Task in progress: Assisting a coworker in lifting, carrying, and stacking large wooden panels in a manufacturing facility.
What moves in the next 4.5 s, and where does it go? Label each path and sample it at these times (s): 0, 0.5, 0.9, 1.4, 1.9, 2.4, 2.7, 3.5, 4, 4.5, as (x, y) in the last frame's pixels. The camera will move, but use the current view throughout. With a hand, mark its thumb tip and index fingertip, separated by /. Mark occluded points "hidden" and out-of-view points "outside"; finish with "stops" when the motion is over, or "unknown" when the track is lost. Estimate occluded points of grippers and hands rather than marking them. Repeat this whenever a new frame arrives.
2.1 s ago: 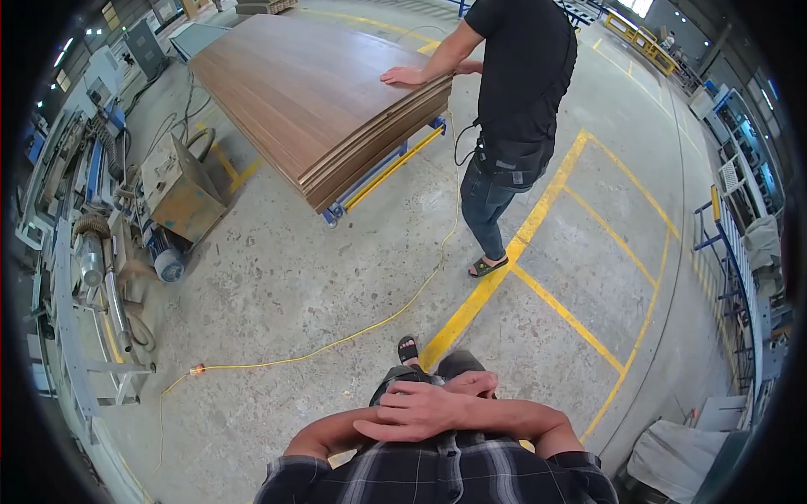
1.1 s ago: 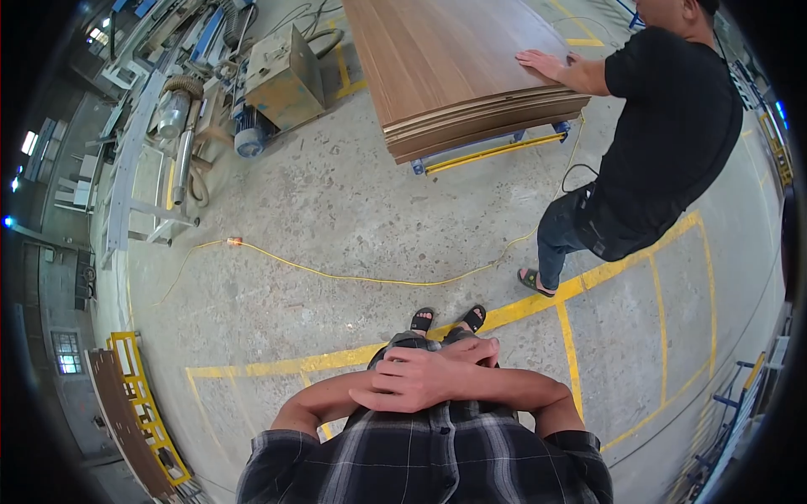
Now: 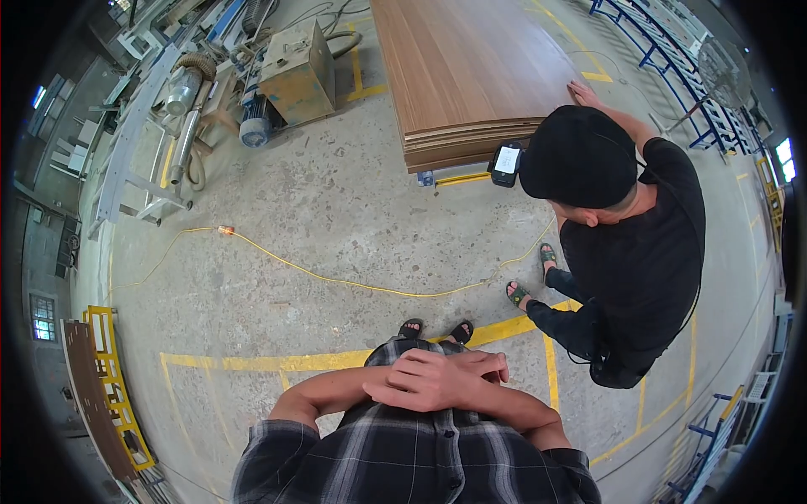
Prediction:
left hand: (505, 365)/(503, 380) (499, 369)/(503, 386) (501, 375)/(502, 392) (520, 368)/(519, 378) (461, 239)/(457, 237) (457, 132)/(471, 106) (456, 129)/(467, 111) stops
right hand: (397, 391)/(376, 385) (390, 398)/(369, 391) (401, 403)/(381, 392) (432, 395)/(421, 385) (481, 306)/(482, 297) (508, 202)/(510, 191) (470, 135)/(466, 104) (486, 128)/(486, 131) (492, 125)/(494, 128) (495, 127)/(501, 135)

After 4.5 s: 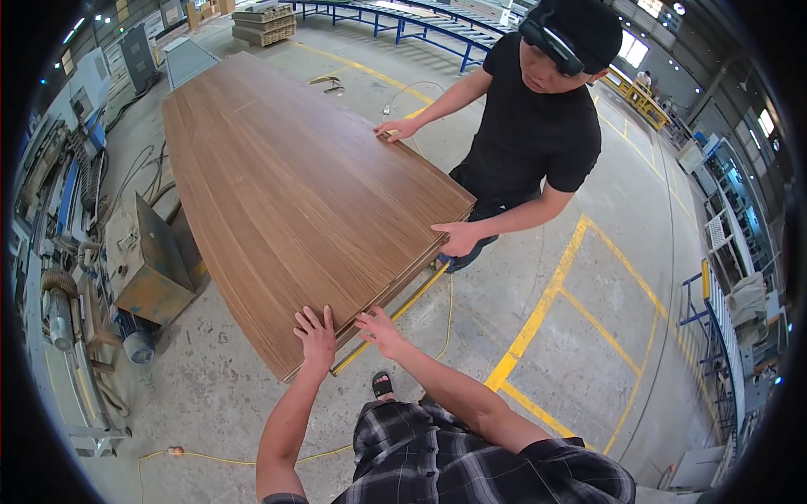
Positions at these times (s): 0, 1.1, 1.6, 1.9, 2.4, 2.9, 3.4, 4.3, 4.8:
right hand: (363, 316)/(372, 306) (365, 330)/(371, 312) (414, 385)/(414, 372) (461, 397)/(464, 395) (437, 387)/(438, 382) (438, 389)/(439, 383) (436, 389)/(435, 383) (441, 388)/(442, 382) (437, 391)/(441, 385)

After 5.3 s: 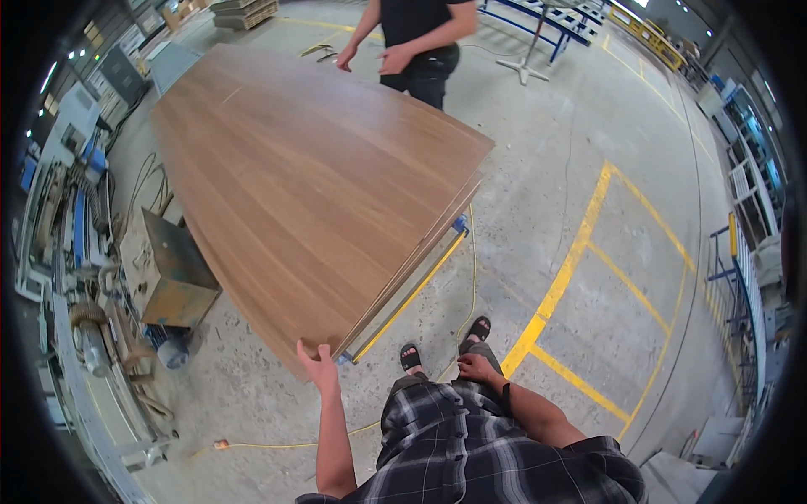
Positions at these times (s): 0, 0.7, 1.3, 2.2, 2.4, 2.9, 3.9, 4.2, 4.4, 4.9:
large brown wood-grain panel: (300, 170) (288, 172) (293, 159) (281, 154) (282, 160) (304, 160) (335, 163) (338, 144) (337, 140) (333, 139)
left hand: (326, 347)/(304, 341) (308, 344)/(308, 348) (322, 307)/(319, 314) (329, 353)/(321, 367) (351, 330)/(341, 345) (422, 270)/(417, 297) (432, 323)/(432, 320) (414, 332)/(421, 334) (408, 320)/(416, 333) (405, 308)/(413, 324)
right hand: (459, 368)/(461, 363) (542, 305)/(542, 302) (533, 238)/(531, 240) (471, 138)/(471, 145) (458, 143)/(458, 146) (472, 160)/(467, 158) (524, 119)/(526, 130) (527, 116)/(529, 127) stops

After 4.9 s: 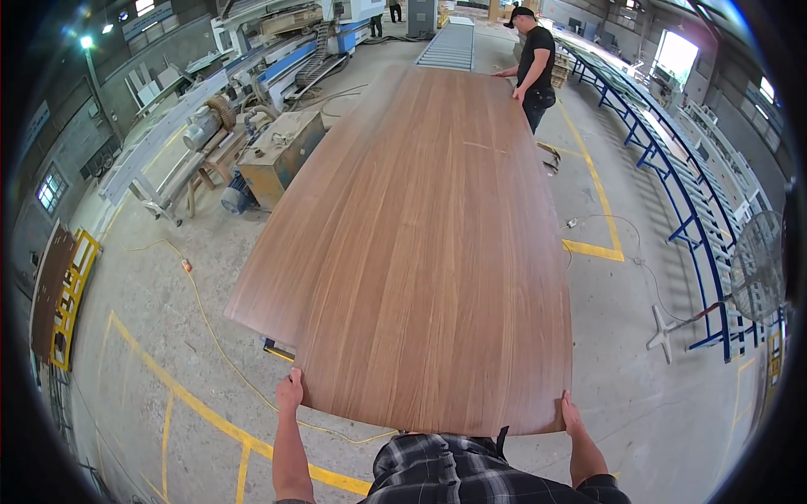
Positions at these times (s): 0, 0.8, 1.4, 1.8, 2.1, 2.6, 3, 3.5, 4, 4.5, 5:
large brown wood-grain panel: (441, 234) (447, 234) (455, 234) (450, 253) (475, 262) (518, 291) (533, 341) (478, 431) (436, 496) outside outside
left hand: (296, 369)/(295, 380) (280, 388)/(294, 381) (276, 374)/(290, 367) (281, 372)/(291, 369) (303, 390)/(315, 385) (349, 431)/(359, 421) (362, 472)/(376, 460) (317, 503)/(335, 496) outside (198, 498)/(212, 497) (154, 477)/(164, 481)
right hand: (568, 394)/(562, 405) (565, 396)/(554, 405) (549, 410)/(546, 419) (554, 421)/(542, 431) (573, 429)/(564, 440) (593, 439)/(583, 442) (600, 473)/(591, 476) outside outside outside outside

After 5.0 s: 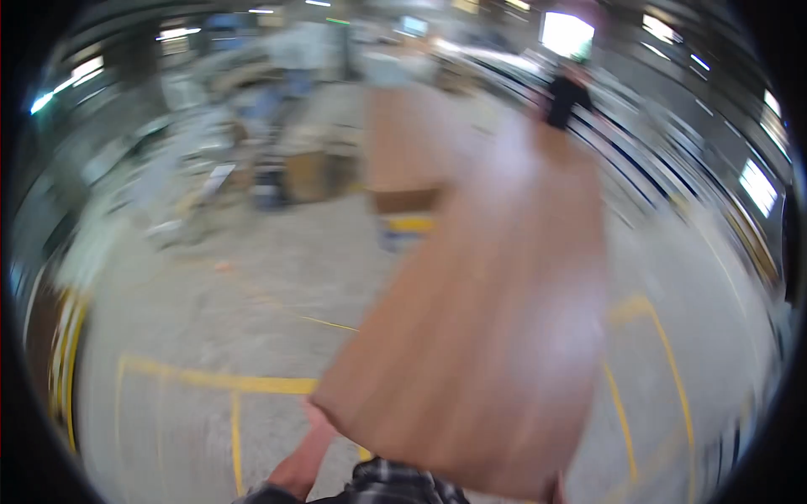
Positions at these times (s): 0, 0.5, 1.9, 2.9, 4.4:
large brown wood-grain panel: (498, 290) (416, 339) (136, 356) (90, 356) hidden
left hand: (311, 391)/(331, 384) (205, 392)/(223, 393) (102, 334)/(110, 338) (63, 332)/(69, 336) unknown
right hand: (559, 464)/(547, 465) outside (146, 482)/(154, 484) (95, 448)/(102, 452) unknown

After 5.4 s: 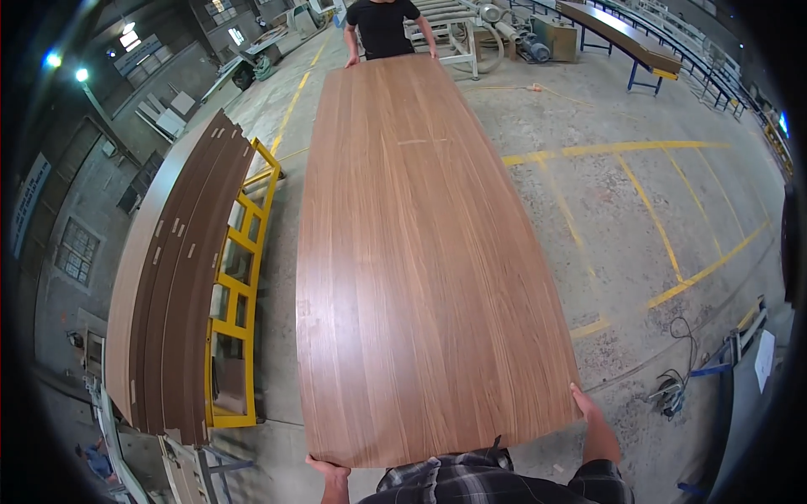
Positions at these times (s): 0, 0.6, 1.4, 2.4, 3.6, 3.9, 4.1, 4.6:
large brown wood-grain panel: (414, 239) (390, 227) (395, 142) (410, 89) (451, 72) (452, 70) (449, 73) (425, 72)
left hand: (310, 453)/(324, 438) (326, 456)/(338, 440) (340, 332)/(352, 321) (344, 232)/(355, 228) (406, 182)/(419, 182) (402, 175)/(413, 177) (394, 181)/(407, 181) (355, 173)/(368, 174)
right hand: (573, 386)/(573, 391) (576, 341)/(576, 347) (555, 200)/(563, 218) (536, 140)/(545, 157) (578, 124)/(586, 141) (575, 123)/(581, 138) (571, 127)/(579, 143) (540, 129)/(547, 144)

